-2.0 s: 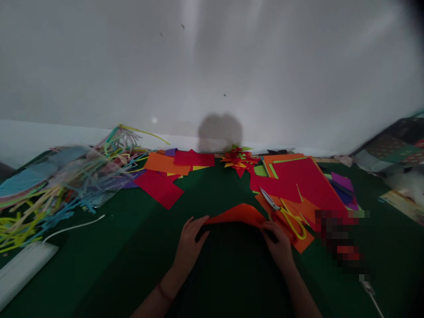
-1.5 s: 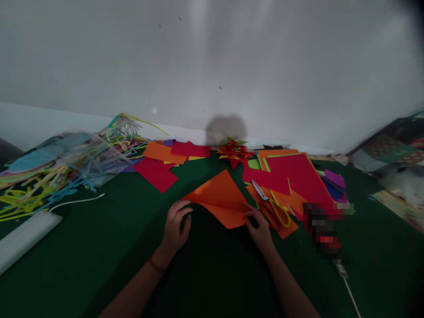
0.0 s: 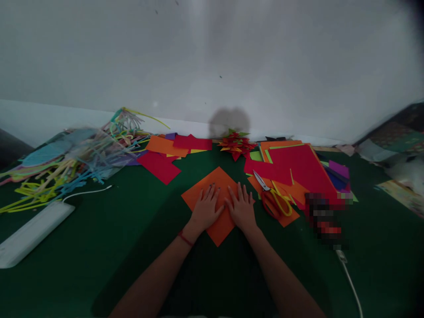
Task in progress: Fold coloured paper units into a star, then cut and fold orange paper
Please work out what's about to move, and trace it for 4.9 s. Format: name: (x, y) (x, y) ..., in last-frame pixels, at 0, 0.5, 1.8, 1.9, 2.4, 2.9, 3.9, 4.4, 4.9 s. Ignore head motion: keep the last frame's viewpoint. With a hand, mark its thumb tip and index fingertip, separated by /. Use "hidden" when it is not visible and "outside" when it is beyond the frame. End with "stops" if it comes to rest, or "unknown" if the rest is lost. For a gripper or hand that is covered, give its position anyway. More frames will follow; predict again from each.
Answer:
left hand: (224, 204)/(222, 188) (217, 202)/(214, 187) (203, 214)/(207, 200) (202, 215)/(210, 206) (203, 215)/(209, 212) (212, 212)/(209, 217) (220, 217)/(223, 205) (224, 222)/(225, 205) (226, 225)/(228, 206)
right hand: (228, 200)/(229, 186) (228, 200)/(229, 185) (246, 199)/(241, 186) (250, 203)/(241, 191) (248, 225)/(238, 215) (238, 215)/(238, 218) (237, 211)/(238, 214) stops

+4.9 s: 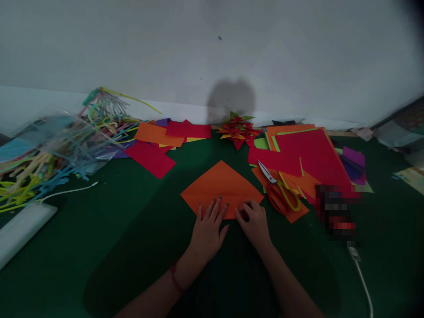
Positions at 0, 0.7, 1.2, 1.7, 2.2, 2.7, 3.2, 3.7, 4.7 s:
orange square paper sheet: (222, 193) (222, 193) (222, 195) (222, 194) (221, 194) (222, 194) (222, 195) (222, 198) (228, 203)
left hand: (227, 224)/(230, 204) (226, 225)/(229, 205) (226, 221)/(229, 205) (215, 220)/(227, 205) (214, 221)/(227, 205) (216, 219)/(226, 204) (191, 218)/(200, 200) (197, 215)/(201, 201) (205, 218)/(216, 207)
right hand: (239, 209)/(240, 213) (233, 215)/(235, 205) (236, 217)/(234, 209) (236, 217)/(235, 209) (248, 220)/(239, 214) (230, 209)/(229, 207) (233, 205)/(230, 199) (241, 180)/(243, 181) (249, 217)/(246, 207)

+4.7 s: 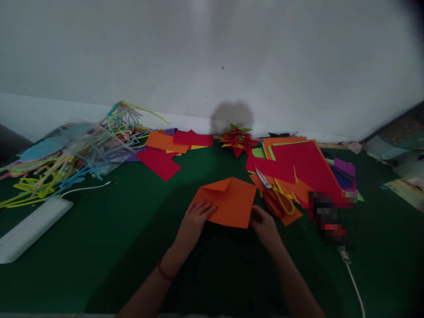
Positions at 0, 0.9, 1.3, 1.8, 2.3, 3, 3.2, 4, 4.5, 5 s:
orange square paper sheet: (227, 203) (224, 215) (225, 215) (226, 214) (226, 214) (226, 214) (226, 213) (225, 212) (224, 203) (225, 202)
left hand: (207, 216)/(217, 207) (234, 208)/(234, 192) (232, 203)/(229, 188) (227, 197)/(227, 184) (222, 201)/(221, 185) (218, 219)/(224, 204) (210, 231)/(219, 210) (211, 237)/(216, 207) (215, 223)/(212, 223) (214, 214)/(220, 204)
right hand: (245, 215)/(244, 207) (239, 201)/(237, 192) (231, 198)/(231, 185) (233, 198)/(232, 185) (237, 203)/(233, 190) (251, 216)/(242, 207) (260, 225)/(248, 216) (246, 227)/(243, 212) (241, 225)/(239, 225) (240, 215)/(242, 219)

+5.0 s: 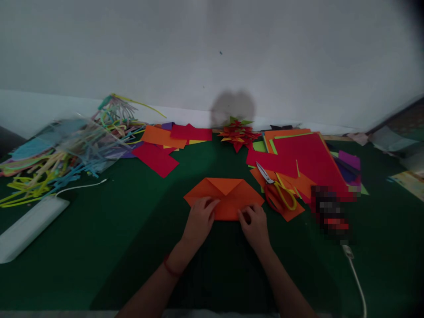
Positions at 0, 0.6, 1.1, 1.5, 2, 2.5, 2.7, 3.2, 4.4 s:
left hand: (213, 211)/(219, 200) (221, 215)/(226, 204) (225, 189)/(231, 178) (225, 194)/(231, 183) (225, 195)/(231, 183) (230, 202)/(231, 183) (228, 199)/(231, 183) unknown

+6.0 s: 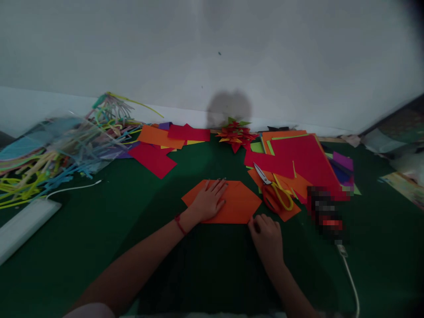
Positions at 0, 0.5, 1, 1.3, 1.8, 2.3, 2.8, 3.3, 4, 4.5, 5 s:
left hand: (226, 201)/(229, 185) (225, 200)/(227, 185) (218, 203)/(223, 194) (218, 227)/(222, 219) (208, 225)/(216, 220) (213, 217)/(216, 216) (214, 218)/(218, 216) (214, 209)/(215, 206) (213, 207)/(212, 205) (211, 208)/(213, 206) (227, 230)/(229, 208)
right hand: (253, 219)/(253, 226) (225, 191)/(228, 178) (240, 196)/(233, 185) (242, 219)/(231, 209) (238, 226)/(230, 220) (235, 219)/(232, 216) (237, 218)/(233, 216) (235, 209)/(236, 206) (234, 206)/(238, 210) stops

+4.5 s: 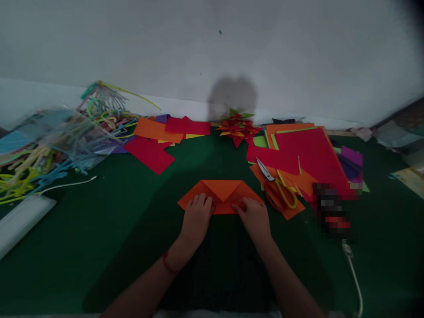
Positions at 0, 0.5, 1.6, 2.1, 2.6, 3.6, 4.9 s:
left hand: (211, 206)/(213, 204) (228, 229)/(229, 206) (229, 232)/(230, 209) (229, 233)/(231, 209) (229, 234)/(229, 209) (200, 205)/(200, 203) (191, 194)/(184, 179)
right hand: (235, 203)/(240, 208) (234, 203)/(240, 208) (239, 208)/(236, 203) (255, 204)/(249, 196) (228, 181)/(230, 170) (229, 183)/(229, 174) (231, 187)/(227, 178)

